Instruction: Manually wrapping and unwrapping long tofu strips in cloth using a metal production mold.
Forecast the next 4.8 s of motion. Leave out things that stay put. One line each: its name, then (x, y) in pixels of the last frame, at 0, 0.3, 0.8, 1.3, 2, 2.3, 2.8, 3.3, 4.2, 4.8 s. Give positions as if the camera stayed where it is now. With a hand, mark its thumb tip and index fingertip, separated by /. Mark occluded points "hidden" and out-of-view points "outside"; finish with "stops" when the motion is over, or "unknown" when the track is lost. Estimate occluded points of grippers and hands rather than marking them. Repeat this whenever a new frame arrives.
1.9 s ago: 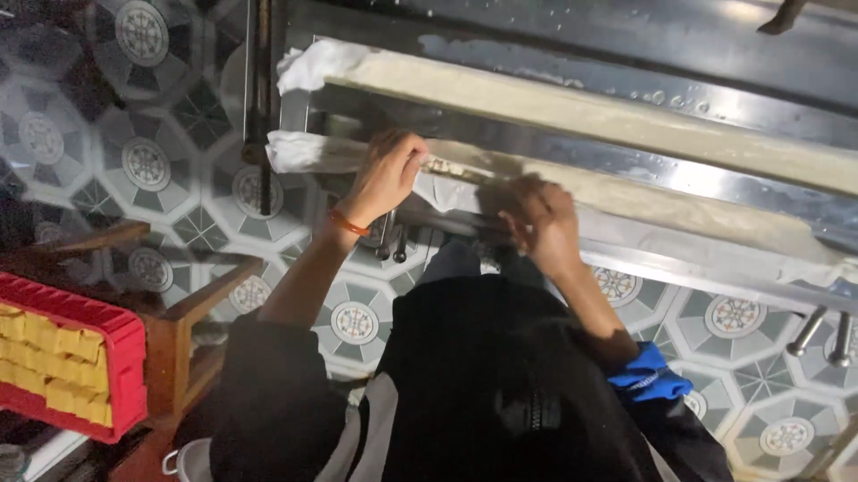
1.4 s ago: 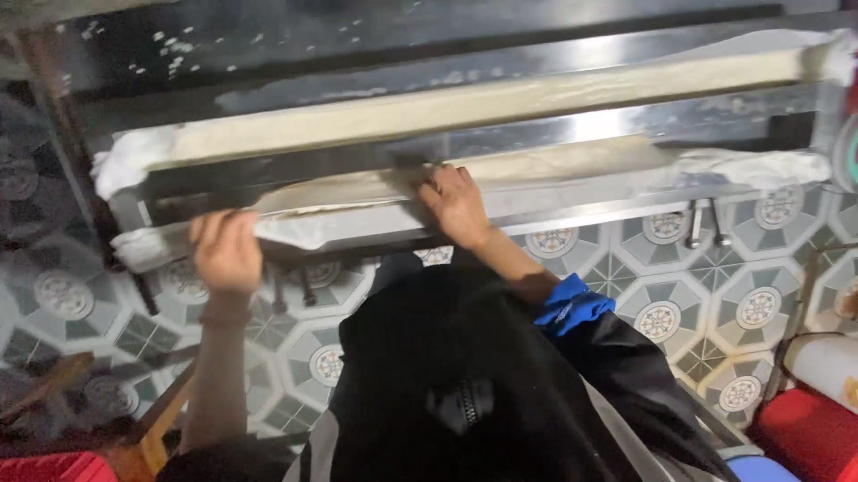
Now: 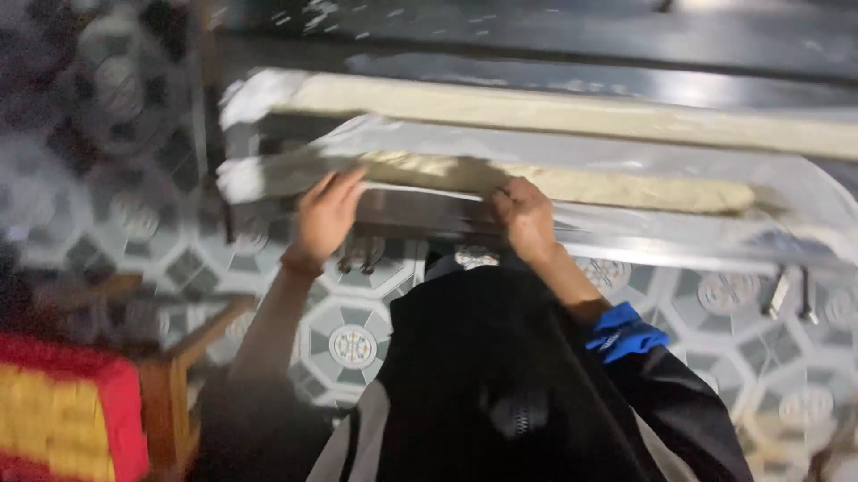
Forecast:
white cloth around a tofu strip: (536, 174) (588, 171) (573, 172) (543, 174) (623, 170) (616, 173) (497, 212) (412, 220) (510, 224) (516, 214)
left hand: (364, 190)/(365, 184) (341, 179)/(342, 175) (361, 135)/(363, 132) (367, 127)/(368, 125) (354, 126)/(353, 127) (346, 154)/(349, 156) (279, 193)/(247, 187) (309, 167)/(296, 158) (411, 200)/(403, 186) (446, 208)/(433, 184)
right hand: (493, 200)/(492, 200) (696, 209)/(695, 209) (766, 158)/(765, 150) (424, 226)/(407, 191) (785, 186)/(801, 166) (801, 185)/(809, 186) (562, 155)/(553, 143) (318, 165)/(311, 156) (413, 168)/(391, 147) (440, 156)/(427, 164)

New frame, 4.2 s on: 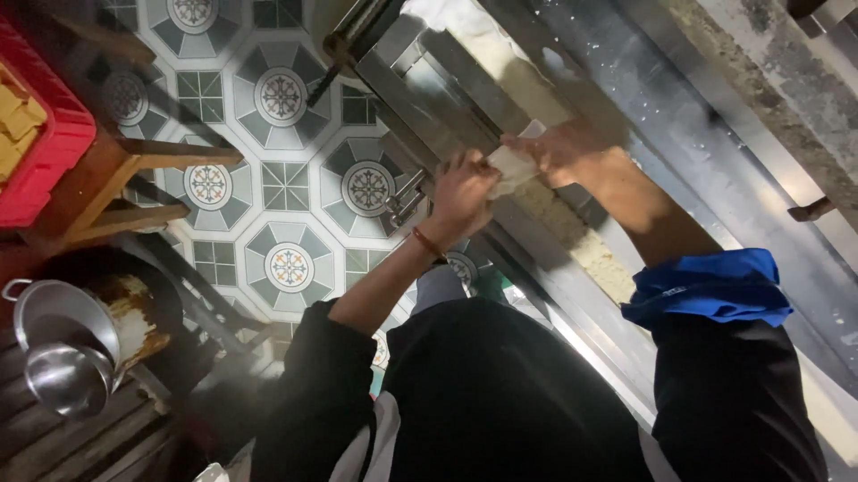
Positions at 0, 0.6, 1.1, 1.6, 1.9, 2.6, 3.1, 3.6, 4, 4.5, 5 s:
white cloth around a tofu strip: (590, 274) (603, 273) (601, 270) (593, 256) (572, 251) (592, 267) (610, 262) (657, 338) (673, 366) (678, 357) (632, 325)
left hand: (496, 192)/(499, 176) (523, 221)/(532, 195) (511, 213)/(514, 183) (437, 118)/(419, 80) (528, 154)/(536, 132) (503, 173)/(502, 179) (518, 103)/(528, 108) (708, 340)/(742, 350) (763, 431)/(768, 427) (721, 384)/(742, 415) (705, 361)/(716, 387)
right hand: (526, 170)/(519, 139) (554, 178)/(534, 176) (548, 183)/(522, 157) (548, 110)/(528, 59) (570, 178)/(581, 172) (541, 227)/(538, 219) (687, 304)/(693, 304) (733, 428)/(749, 427) (740, 430)/(748, 438) (738, 459)/(746, 424) (658, 402)/(688, 380)

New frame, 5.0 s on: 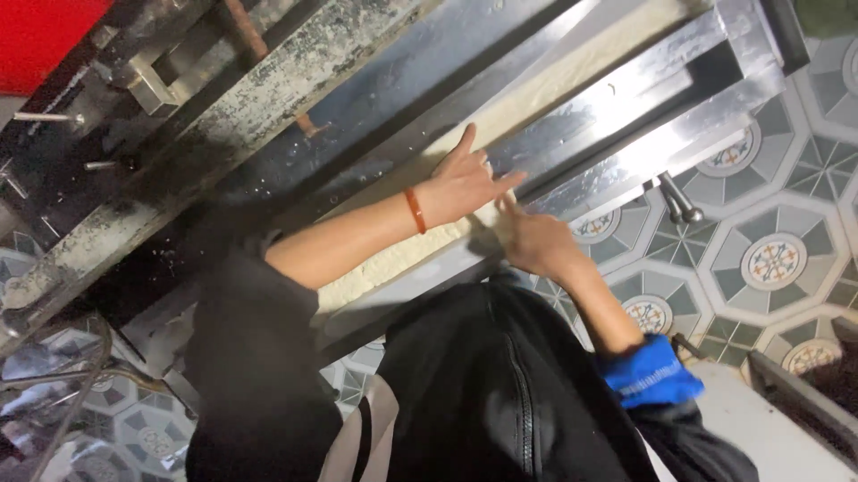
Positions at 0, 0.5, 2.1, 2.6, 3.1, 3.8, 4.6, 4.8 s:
white cloth around a tofu strip: (416, 264) (445, 245) (392, 244) (338, 292) (389, 250) (405, 229) (346, 285) (363, 271)
left hand: (478, 190)/(514, 179) (468, 182)/(503, 150) (247, 297)/(254, 297) (216, 386)/(207, 320) (235, 335)/(216, 337) (209, 357)/(199, 346) (297, 339)/(262, 326) (307, 321)/(290, 307)
right hand: (507, 251)/(507, 198) (627, 183)/(609, 146) (560, 115)/(534, 110) unknown

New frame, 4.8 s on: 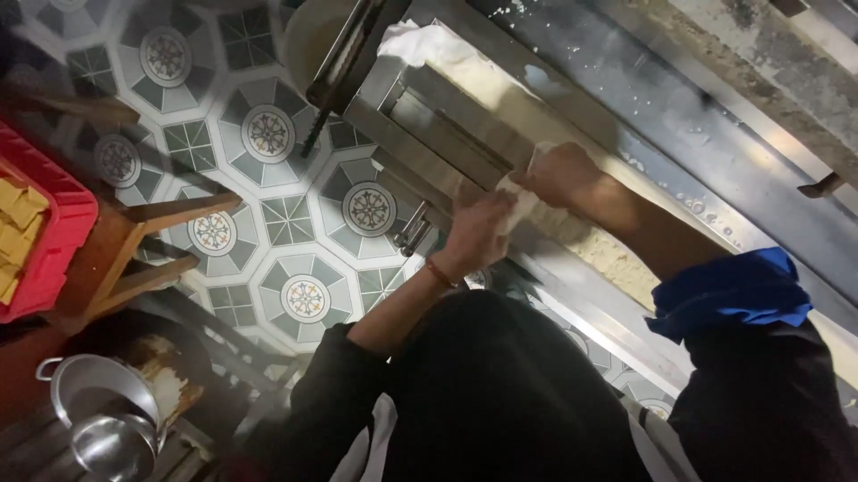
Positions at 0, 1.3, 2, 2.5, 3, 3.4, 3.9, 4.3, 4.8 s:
white cloth around a tofu strip: (617, 281) (626, 270) (645, 286) (643, 295) (645, 282) (632, 284) (671, 287) (658, 280) (605, 262)
left hand: (507, 227)/(519, 205) (522, 153)/(527, 132) (526, 141)/(527, 143) (487, 190)/(487, 195) (500, 178)/(472, 153) (528, 186)/(519, 168) (533, 183)/(525, 160) (496, 134)/(485, 131) (516, 130)/(516, 130)
right hand: (535, 181)/(521, 177) (579, 172)/(575, 148) (667, 266)/(672, 269) (760, 403)/(757, 396) (775, 326)/(783, 309) (657, 288)/(654, 275) (616, 281)/(608, 273) (613, 284)/(604, 270) (596, 210)/(589, 193)

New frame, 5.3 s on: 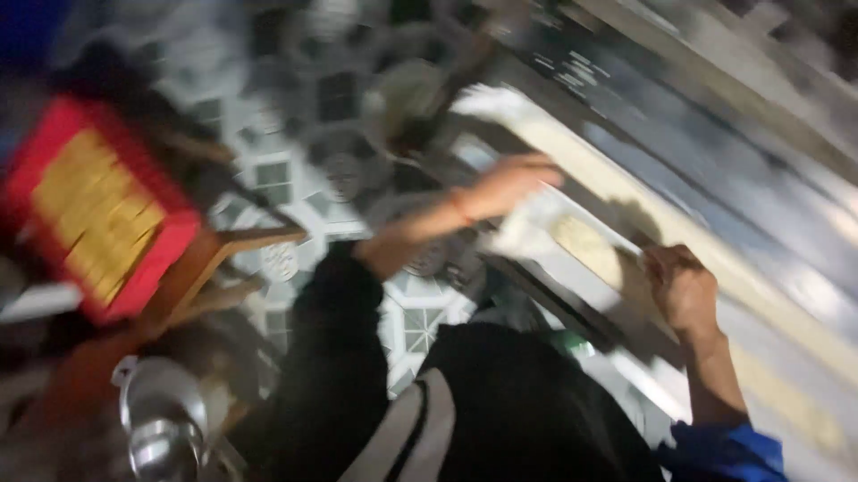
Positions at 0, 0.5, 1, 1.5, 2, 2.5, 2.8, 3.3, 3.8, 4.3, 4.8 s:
white cloth around a tofu strip: (664, 315) (710, 359) (656, 338) (675, 331) (649, 305) (668, 322) (671, 330) (677, 339) (699, 351) (728, 362) (725, 340)
left hand: (550, 184)/(561, 186) (525, 174)/(528, 180) (474, 217)/(467, 209) (505, 239)/(495, 237) (432, 193)/(430, 178) (512, 241)/(502, 231) (512, 237)/(509, 238) (506, 240)/(516, 238) (499, 225)/(491, 233) (521, 175)/(532, 179) (610, 287)/(641, 266)
right hand: (652, 268)/(652, 254) outside outside (716, 378)/(714, 359) (619, 319)/(611, 314) (616, 316)/(609, 308) (594, 302)/(590, 296) (554, 291)/(578, 284) (791, 458)/(789, 463) outside (756, 394)/(797, 369)

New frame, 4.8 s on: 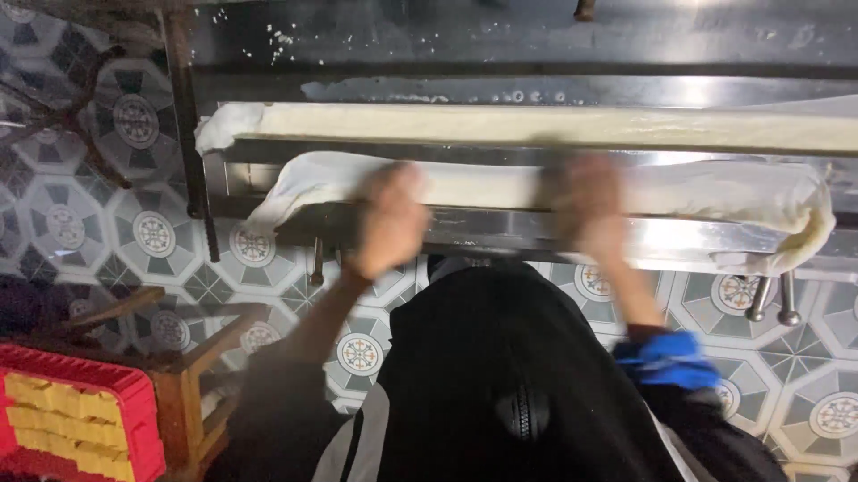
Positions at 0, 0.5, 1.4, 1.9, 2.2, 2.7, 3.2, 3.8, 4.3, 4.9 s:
white cloth around a tofu strip: (523, 186) (565, 191) (762, 211) (735, 205) (749, 202) (778, 205) (807, 208) (705, 206) (580, 197) (485, 184)
left hand: (413, 210)/(415, 177) (478, 213)/(485, 182) outside outside outside outside outside outside outside (450, 193)/(453, 198)
right hand: (580, 209)/(593, 166) (735, 232)/(773, 220) outside outside outside outside outside (696, 209)/(728, 216) (685, 202)/(733, 197) (619, 218)/(625, 199)

